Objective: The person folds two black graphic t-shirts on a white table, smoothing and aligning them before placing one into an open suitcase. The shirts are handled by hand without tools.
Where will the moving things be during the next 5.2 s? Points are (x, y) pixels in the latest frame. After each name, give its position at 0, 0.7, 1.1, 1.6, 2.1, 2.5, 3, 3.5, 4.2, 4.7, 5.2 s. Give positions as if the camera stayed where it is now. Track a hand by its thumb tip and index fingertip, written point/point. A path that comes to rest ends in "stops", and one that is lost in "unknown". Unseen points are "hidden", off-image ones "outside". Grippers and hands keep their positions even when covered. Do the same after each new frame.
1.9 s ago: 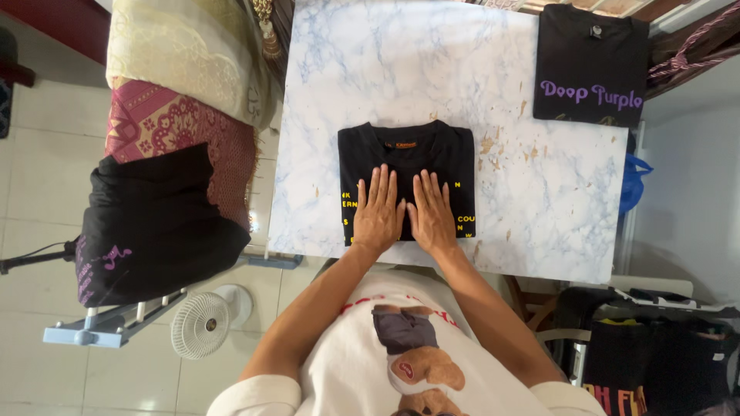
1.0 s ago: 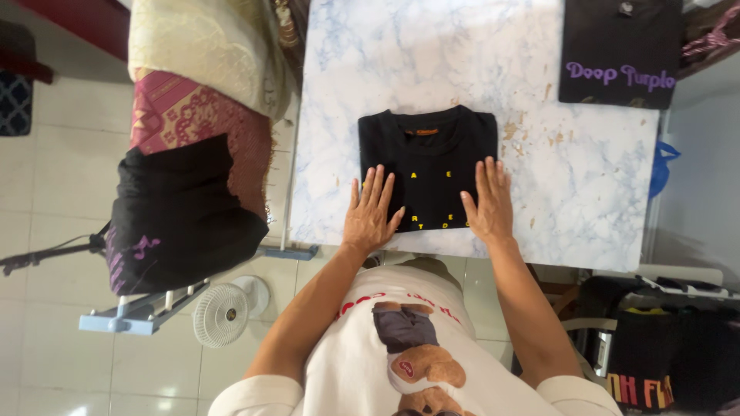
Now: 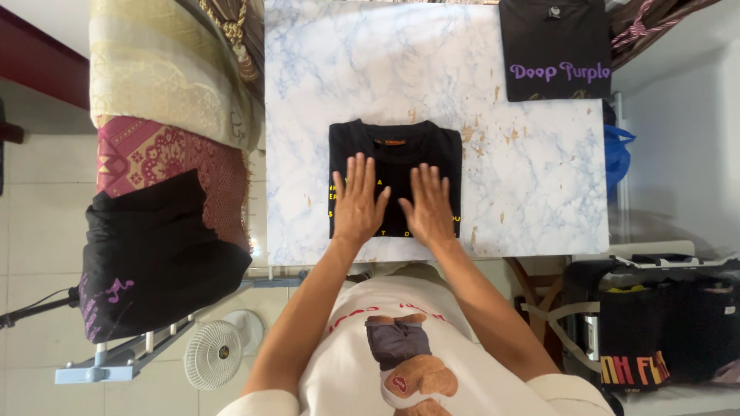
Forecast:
black t-shirt with yellow letters: (395, 181) (402, 180) (391, 169) (384, 169) stops
black Deep Purple t-shirt: (556, 47) (556, 47) (556, 47) (555, 91) (548, 178) (541, 194) (535, 280) (591, 353) outside outside outside
left hand: (387, 191)/(367, 160) (440, 219)/(439, 186) (455, 198)/(450, 165) (474, 165)/(461, 151) (481, 163)/(458, 165) (472, 192)/(455, 194) (465, 267)/(452, 266) (512, 328)/(499, 315) outside/(641, 398) outside outside
right hand: (401, 200)/(417, 170) (482, 176)/(483, 157) (516, 131)/(518, 106) (511, 173)/(506, 149) (560, 192)/(581, 182) (549, 210)/(561, 211) (535, 288)/(538, 289) (582, 337)/(590, 332) outside outside outside

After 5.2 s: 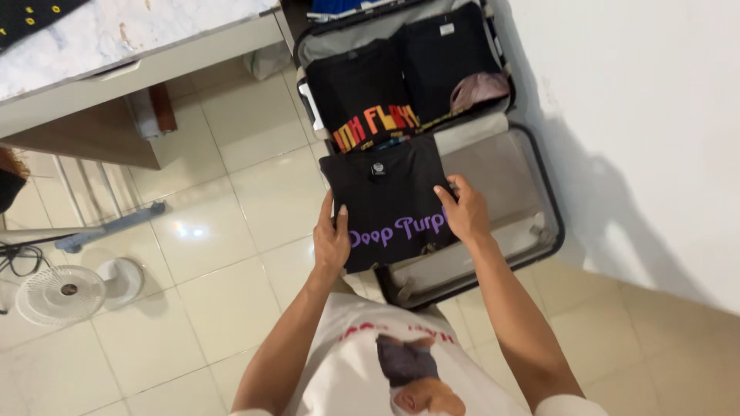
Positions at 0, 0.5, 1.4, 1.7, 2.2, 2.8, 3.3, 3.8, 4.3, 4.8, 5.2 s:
black Deep Purple t-shirt: (390, 203) (367, 101) (355, 98) (364, 107) (366, 106) (366, 112) (365, 101) (368, 108) (371, 112) (364, 108) (364, 107)
left hand: (343, 210)/(331, 190) (314, 113)/(300, 98) (316, 112)/(303, 89) (345, 94)/(320, 75) (354, 100)/(318, 80) (355, 101)/(317, 81) (348, 81)/(305, 66) (346, 98)/(316, 84) (351, 103)/(321, 90) (357, 116)/(326, 106) (361, 114)/(328, 105)
right hand: (437, 189)/(447, 183) (419, 84)/(429, 82) (407, 93)/(415, 90) (376, 80)/(384, 54) (378, 87)/(387, 59) (373, 87)/(385, 58) (388, 110)/(396, 87) (390, 85)/(402, 61) (392, 77)/(400, 59) (389, 113)/(401, 94) (389, 114)/(401, 93)

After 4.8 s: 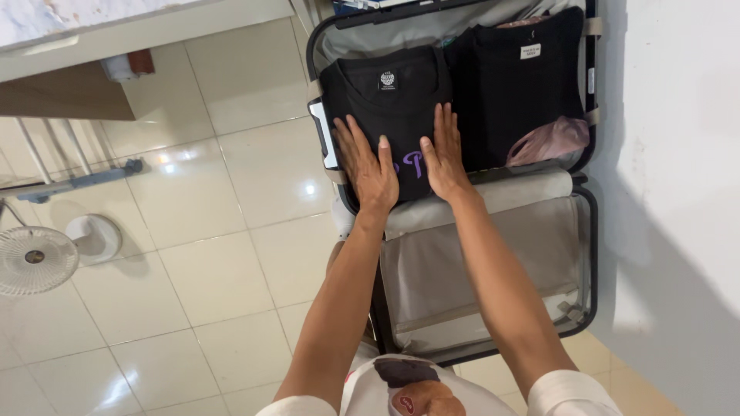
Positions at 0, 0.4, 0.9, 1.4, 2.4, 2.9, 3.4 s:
black Deep Purple t-shirt: (393, 124) (393, 122) (400, 113) (411, 117) (414, 102) (400, 93) (404, 102)
left hand: (383, 138)/(346, 117) (389, 136)/(348, 116) (384, 99)/(349, 73) (413, 156)/(369, 139) (431, 196)/(395, 155) (418, 186)/(387, 147) (406, 112)/(364, 83)
right hand: (424, 135)/(441, 106) (424, 134)/(441, 104) (409, 74)/(423, 43) (437, 141)/(462, 113) (364, 97)/(348, 70) (367, 72)/(359, 39) (431, 67)/(443, 38)

